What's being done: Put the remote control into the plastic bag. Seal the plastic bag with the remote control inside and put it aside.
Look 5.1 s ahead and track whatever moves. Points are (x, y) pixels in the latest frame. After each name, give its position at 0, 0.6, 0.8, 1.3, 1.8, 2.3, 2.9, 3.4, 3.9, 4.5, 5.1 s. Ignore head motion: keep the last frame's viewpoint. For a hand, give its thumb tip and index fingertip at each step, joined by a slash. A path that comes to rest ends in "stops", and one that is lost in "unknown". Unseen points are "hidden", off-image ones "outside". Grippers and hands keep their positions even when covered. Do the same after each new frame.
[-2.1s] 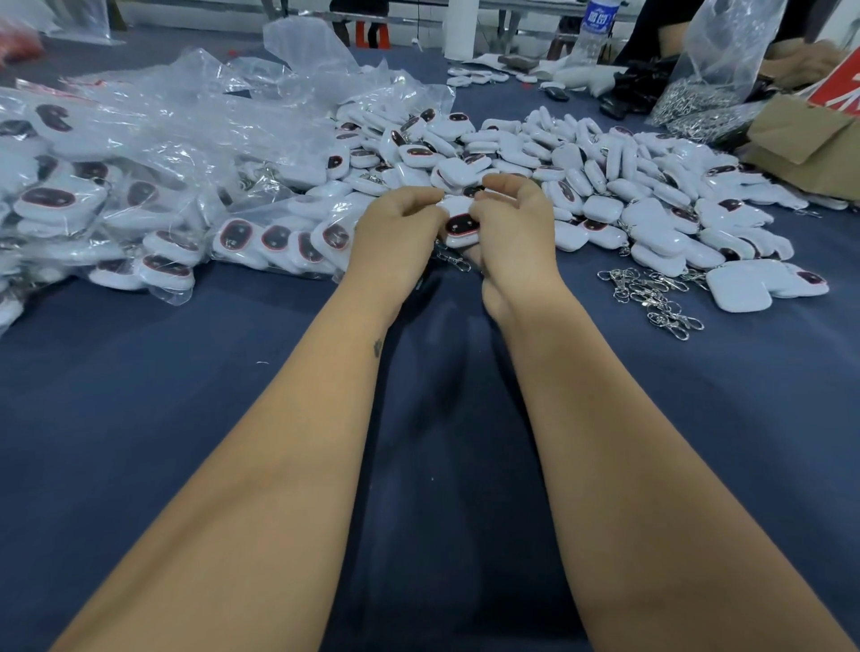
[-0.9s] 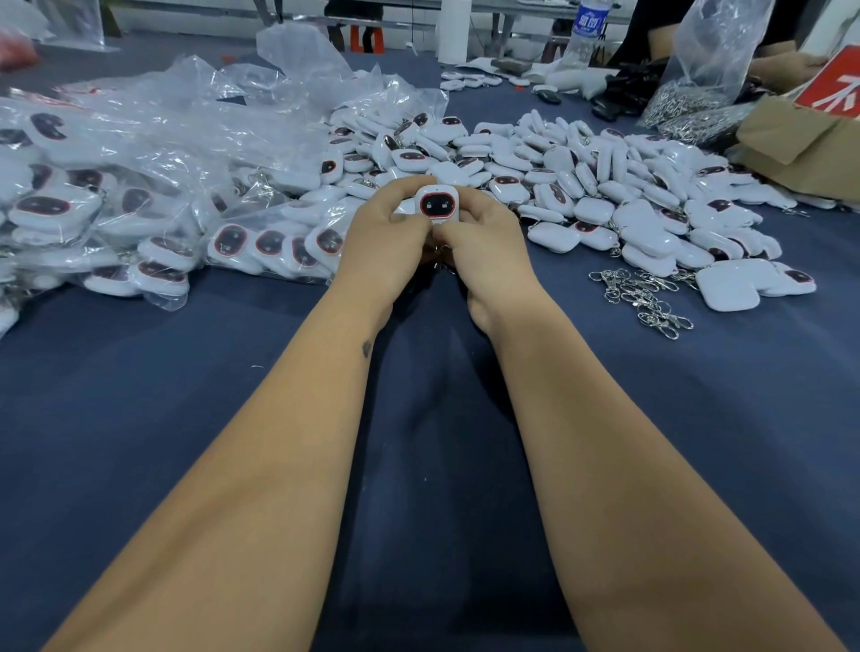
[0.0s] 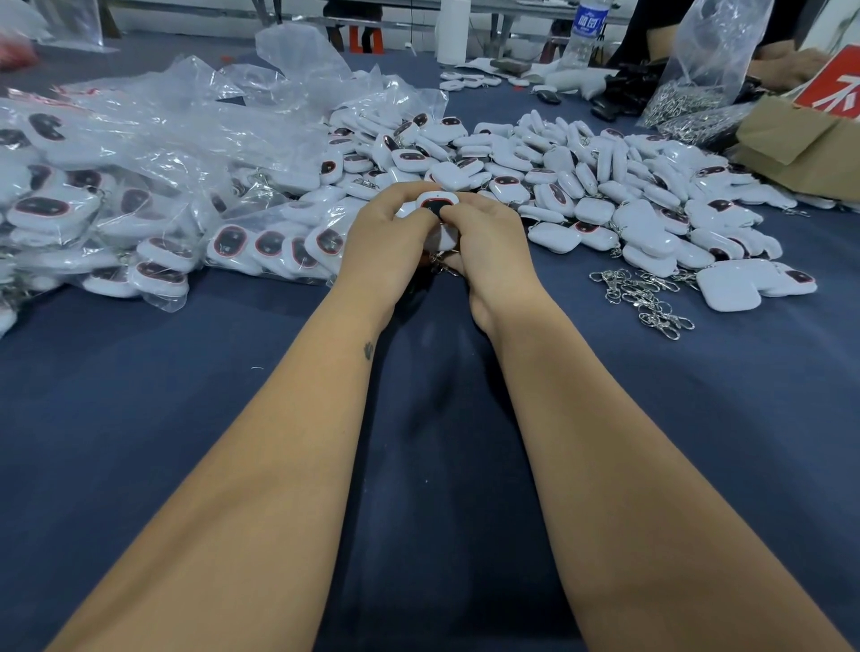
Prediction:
white keychain remote control: (437, 214) (438, 213) (435, 213) (434, 208) (420, 198) (466, 191) hidden hidden (423, 254) (443, 232) (438, 243)
clear zip bag of remotes: (279, 243) (279, 243) (279, 243) (279, 243) (279, 243) (254, 239) (289, 241) (407, 263) (418, 311) (413, 254) (415, 269)
left hand: (433, 213)/(447, 192) (430, 217)/(448, 193) (426, 217)/(443, 191) (425, 212)/(438, 187) (378, 166)/(405, 151) (381, 231)/(372, 222) (407, 174)/(421, 164) (341, 187)/(357, 229) (412, 202)/(429, 224) (368, 159)/(407, 168) (373, 176)/(396, 191)
right hand: (438, 218)/(418, 206) (442, 218)/(423, 201) (441, 218)/(420, 199) (442, 215)/(420, 197) (429, 197)/(413, 185) (466, 195)/(467, 191) (406, 200)/(399, 222) (456, 206)/(440, 194) (438, 213)/(456, 168) (480, 162)/(474, 174) (478, 188)/(472, 204)

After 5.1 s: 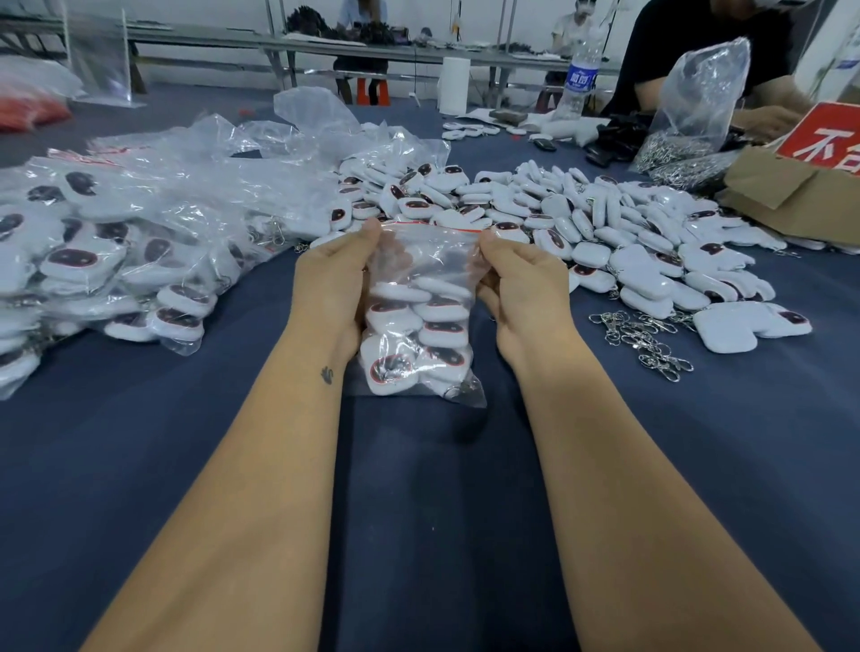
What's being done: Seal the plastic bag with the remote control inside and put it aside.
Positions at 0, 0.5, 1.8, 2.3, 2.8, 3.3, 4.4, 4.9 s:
clear zip bag of remotes: (421, 316) (419, 314) (427, 319) (429, 324) (429, 317) (418, 309) (41, 325) (41, 325)
left hand: (381, 226)/(403, 240) (372, 229)/(392, 237) (417, 236)/(420, 246) (431, 249)/(432, 248) (392, 236)/(410, 247) (359, 222)/(383, 229) outside (237, 265)/(246, 247)
right hand: (480, 237)/(474, 252) (468, 237)/(462, 246) (431, 251)/(433, 252) (435, 253)/(432, 254) (453, 244)/(445, 259) (456, 234)/(430, 257) (292, 224)/(287, 182) (292, 268)/(290, 279)

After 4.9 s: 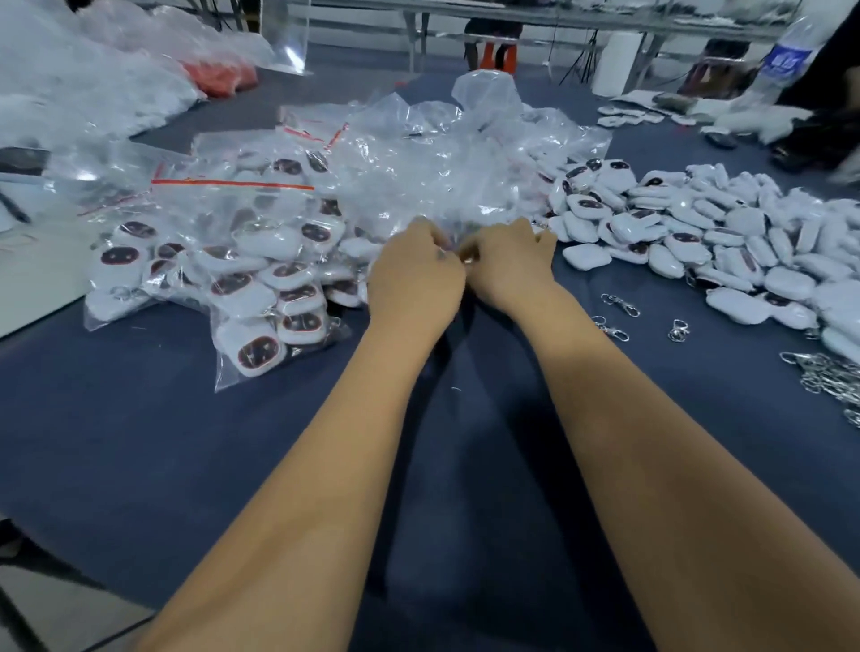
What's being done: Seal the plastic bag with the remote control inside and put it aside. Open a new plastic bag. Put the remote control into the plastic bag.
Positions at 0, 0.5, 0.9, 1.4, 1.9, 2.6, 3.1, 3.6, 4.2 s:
clear zip bag with red strip: (450, 202) (560, 279) (555, 271) (498, 267) (505, 256) (521, 212) (517, 242) stops
white keychain remote control: hidden hidden hidden hidden hidden (688, 268) (607, 270) (616, 262) (588, 269)
left hand: (435, 252)/(440, 236) (505, 257)/(524, 234) (565, 240)/(584, 225) (558, 269)/(567, 265) (566, 272)/(572, 257) (574, 258)/(564, 233) (577, 266)/(590, 257) (593, 254)/(587, 259) (585, 255)/(589, 253)
right hand: (468, 257)/(461, 266) (622, 279)/(607, 255) (605, 277)/(603, 281) (646, 275)/(616, 282) (680, 307)/(687, 274) (681, 270)/(668, 289) (601, 279)/(608, 255) (616, 268)/(615, 250) (582, 297)/(586, 261)

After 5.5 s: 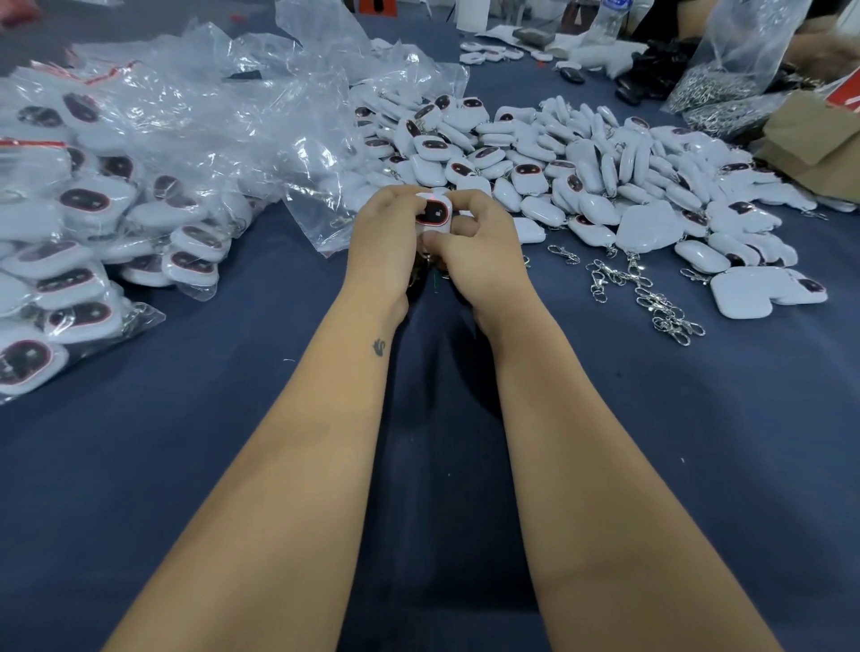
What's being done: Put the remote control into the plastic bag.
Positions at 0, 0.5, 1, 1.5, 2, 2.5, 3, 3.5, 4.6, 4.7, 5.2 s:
clear zip bag with red strip: (325, 185) (325, 185) (325, 185) (325, 185) (325, 185) (335, 175) (310, 214) (320, 208) (345, 207) (347, 206) (336, 206)
white keychain remote control: (433, 215) (434, 216) (433, 221) (433, 221) (438, 218) (477, 187) (451, 185) hidden (323, 221) stops
white keychain remote control: (528, 231) (528, 231) (528, 231) (528, 231) (528, 231) (528, 231) (528, 231) (528, 231) (476, 228) (486, 213) (459, 201)
left hand: (429, 214)/(437, 199) (425, 213)/(447, 194) (432, 221)/(449, 194) (429, 223)/(442, 196) (430, 220)/(445, 189) (370, 227)/(387, 187) (394, 226)/(410, 243) (384, 198)/(396, 187) (394, 235)/(424, 221) (401, 234)/(429, 218) (403, 237)/(439, 218)
right hand: (424, 241)/(431, 208) (441, 213)/(431, 203) (443, 214)/(428, 204) (445, 213)/(432, 207) (447, 216)/(432, 205) (472, 209)/(484, 186) (437, 207)/(458, 185) (408, 206)/(411, 189) (479, 237)/(485, 215) (486, 210)/(476, 214) (454, 220)/(445, 204)

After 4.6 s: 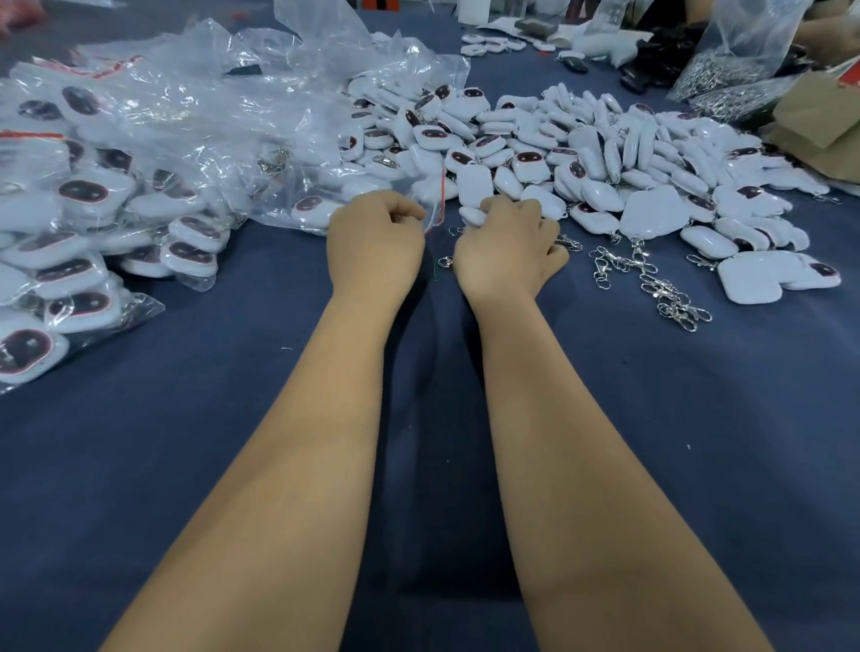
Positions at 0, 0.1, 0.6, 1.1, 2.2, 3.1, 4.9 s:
clear zip bag with red strip: (343, 195) (344, 194) (333, 194) (333, 194) (333, 194) (333, 194) (354, 172)
white keychain remote control: (476, 215) (485, 199) (457, 185) (439, 193) (432, 207) (433, 205) hidden
left hand: (392, 224)/(423, 209) (400, 222)/(428, 206) (401, 225)/(438, 205) (420, 211)/(429, 231) (427, 203)/(430, 228) (424, 201)/(440, 215) (380, 184)/(373, 122)
right hand: (479, 225)/(485, 203) (486, 196)/(476, 202) (453, 207)/(443, 191) (436, 224)/(433, 191) (441, 214)/(426, 193) (448, 219)/(428, 194) (493, 197)/(487, 175)

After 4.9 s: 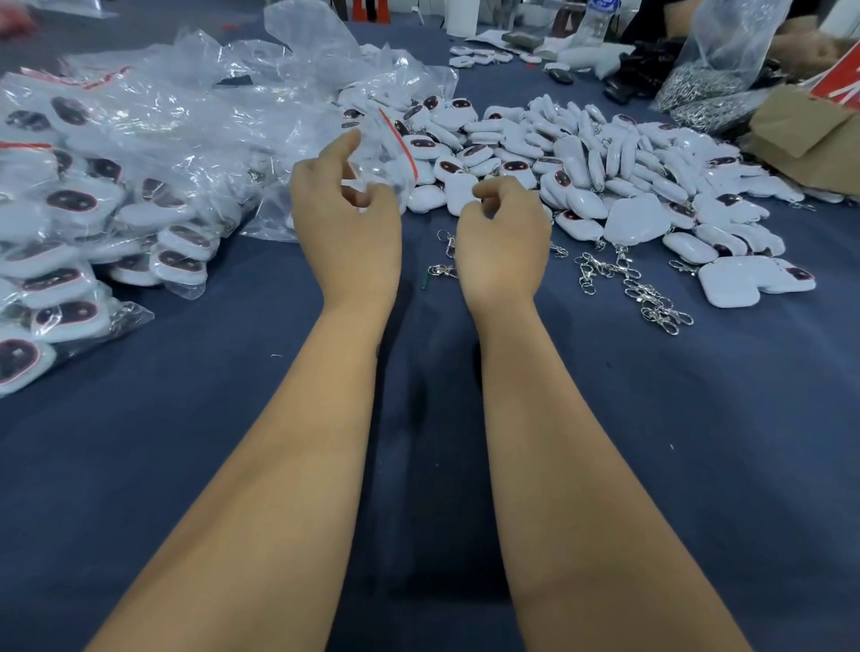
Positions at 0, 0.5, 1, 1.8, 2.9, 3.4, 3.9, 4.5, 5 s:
clear zip bag with red strip: (343, 182) (340, 210) (338, 211) (325, 207) (325, 207) (325, 207) (325, 207) (325, 207) (332, 207)
white keychain remote control: hidden hidden (545, 193) (456, 185) (438, 211) (436, 213) (437, 214) (445, 206) (479, 173)
left hand: (369, 192)/(361, 133) (418, 237)/(431, 202) (422, 233)/(438, 205) (405, 210)/(423, 193) (420, 204)/(440, 195) (430, 205)/(442, 196) (427, 207)/(437, 194) (423, 209)/(431, 188) (412, 229)/(413, 204)

